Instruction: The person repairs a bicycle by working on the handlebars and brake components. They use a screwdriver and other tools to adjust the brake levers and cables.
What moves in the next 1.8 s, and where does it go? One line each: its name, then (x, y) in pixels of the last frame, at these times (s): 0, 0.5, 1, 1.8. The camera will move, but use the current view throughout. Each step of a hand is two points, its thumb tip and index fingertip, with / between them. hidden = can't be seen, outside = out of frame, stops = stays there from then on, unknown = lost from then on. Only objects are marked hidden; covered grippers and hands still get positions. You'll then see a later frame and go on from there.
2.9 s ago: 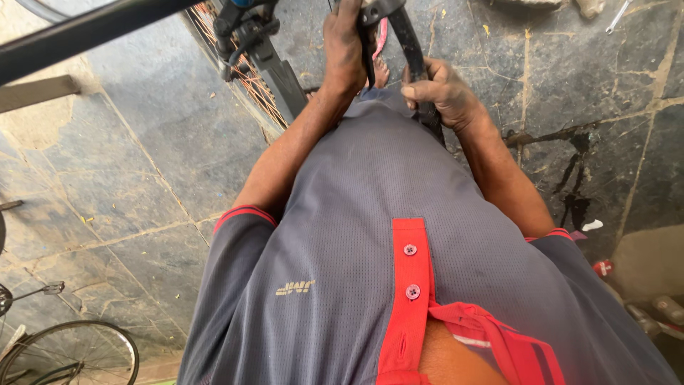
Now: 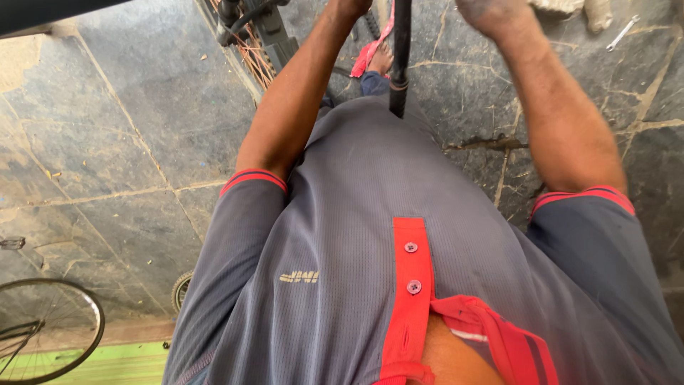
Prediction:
black brake lever with cable: hidden outside outside (407, 2)

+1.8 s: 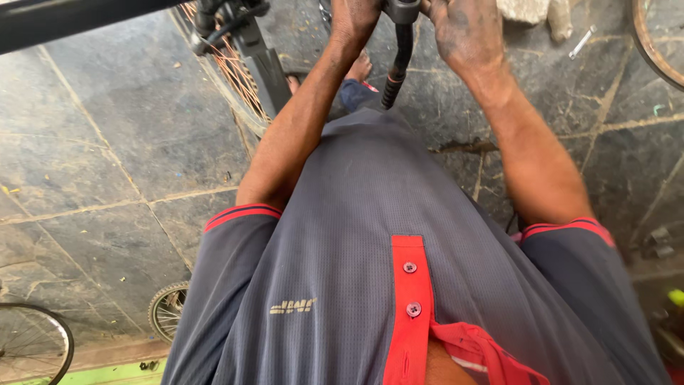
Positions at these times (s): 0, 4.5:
right hand: (427, 3)/(431, 2) (428, 22)/(433, 27)

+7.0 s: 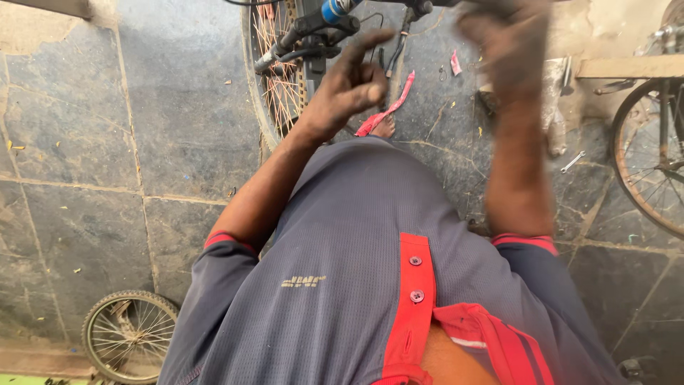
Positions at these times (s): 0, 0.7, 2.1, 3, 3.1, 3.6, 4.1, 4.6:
black brake lever with cable: (489, 9) (209, 63) (454, 87) (450, 76) (450, 73) (467, 77) (470, 79) (456, 76)
three-way metal hex wrench: hidden hidden (494, 127) (436, 111) (448, 116) (488, 102) (489, 102) (510, 130)
left hand: (378, 94)/(387, 39) (208, 40)/(235, 30) (441, 73)/(449, 70) (437, 63)/(461, 69) (438, 62)/(458, 60) (454, 92)/(460, 55) (455, 100)/(461, 56) (443, 68)/(457, 45)
right hand: (442, 27)/(442, 12) (306, 51)/(285, 35) (487, 117)/(495, 111) (438, 102)/(442, 94) (446, 102)/(453, 98) (480, 85)/(489, 85) (477, 86)/(487, 84) (500, 106)/(503, 120)

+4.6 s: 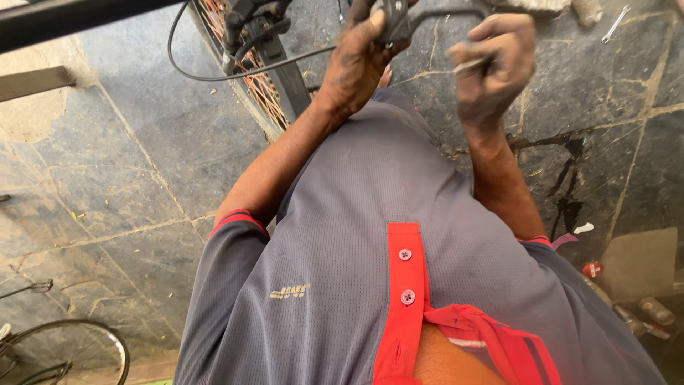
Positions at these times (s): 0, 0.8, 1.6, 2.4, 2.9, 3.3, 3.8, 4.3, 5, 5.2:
black brake lever with cable: (398, 21) (349, 36) (286, 102) (264, 101) (255, 111) (265, 114) (286, 86) (284, 78) (355, 33) (371, 16)
three-way metal hex wrench: (478, 63) (405, 63) (321, 109) (318, 90) (315, 73) (309, 77) (316, 57) (321, 88) (406, 52) (409, 36)
left hand: (377, 20)/outside (334, 45)/(339, 6) (266, 94)/(275, 78) (246, 88)/(259, 62) (234, 112)/(263, 85) (245, 117)/(271, 89) (262, 99)/(297, 74) (260, 94)/(286, 62) (350, 43)/(348, 16) (374, 31)/(362, 5)
right hand: (457, 40)/(468, 52) (400, 55)/(398, 47) (311, 108)/(302, 105) (315, 56)/(303, 50) (302, 69)/(299, 66) (293, 80)/(292, 80) (293, 61)/(298, 61) (306, 65)/(286, 62) (405, 51)/(402, 43) (404, 36)/(407, 28)

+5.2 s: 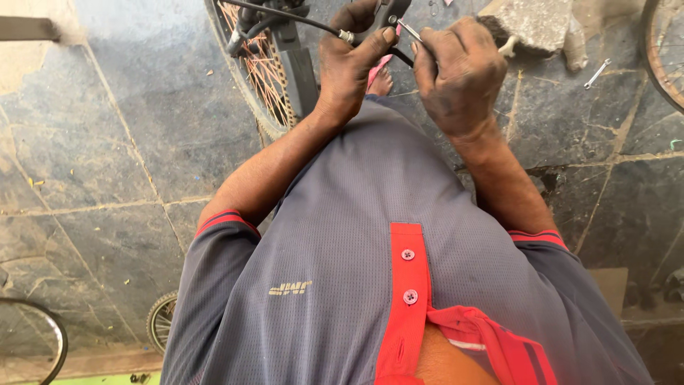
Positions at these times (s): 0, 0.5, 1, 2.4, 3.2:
black brake lever with cable: (389, 19) (392, 17) (395, 15) hidden (318, 73)
three-way metal hex wrench: (425, 43) (416, 37) (414, 32) hidden hidden
left hand: (390, 34)/(381, 7) (395, 29)/(384, 7) (394, 24)/outside (365, 34)/(355, 46) (322, 82)/(316, 62)
right hand: (420, 42)/(425, 34) (413, 35)/(418, 33) (417, 32)/(416, 35) (443, 61)/(450, 73) (423, 117)/(427, 118)

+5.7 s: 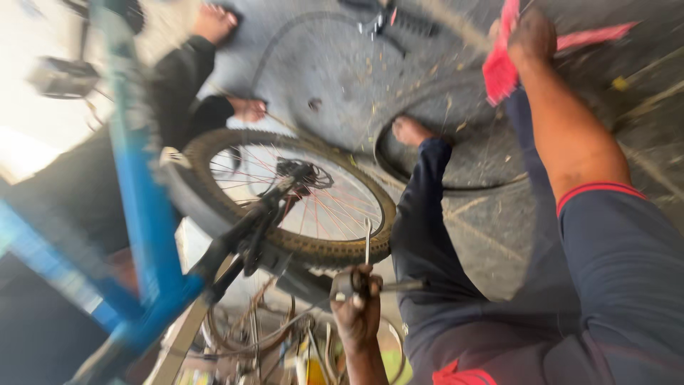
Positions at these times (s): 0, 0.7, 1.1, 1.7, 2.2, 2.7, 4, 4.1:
black brake lever with cable: (361, 284) (353, 284) (316, 349) (319, 346) (322, 298) (322, 350) (294, 365) (297, 356)
three-way metal hex wrench: (368, 244) (347, 345) outside (355, 360) (348, 360) (373, 352) (357, 378) (366, 372)
left hand: (360, 303)/(352, 273) (365, 306)/(359, 267) (327, 359)/(300, 336) (336, 340)/(292, 348) (348, 296)/(303, 308) (337, 346)/(289, 349) (313, 370)/(267, 362) (319, 360)/(270, 349)
right hand: (534, 7)/(539, 6) (480, 291)/(473, 270) outside (361, 371)/(364, 365) (356, 364)/(359, 363) (357, 351)/(362, 339) outside/(362, 383) outside/(359, 371)

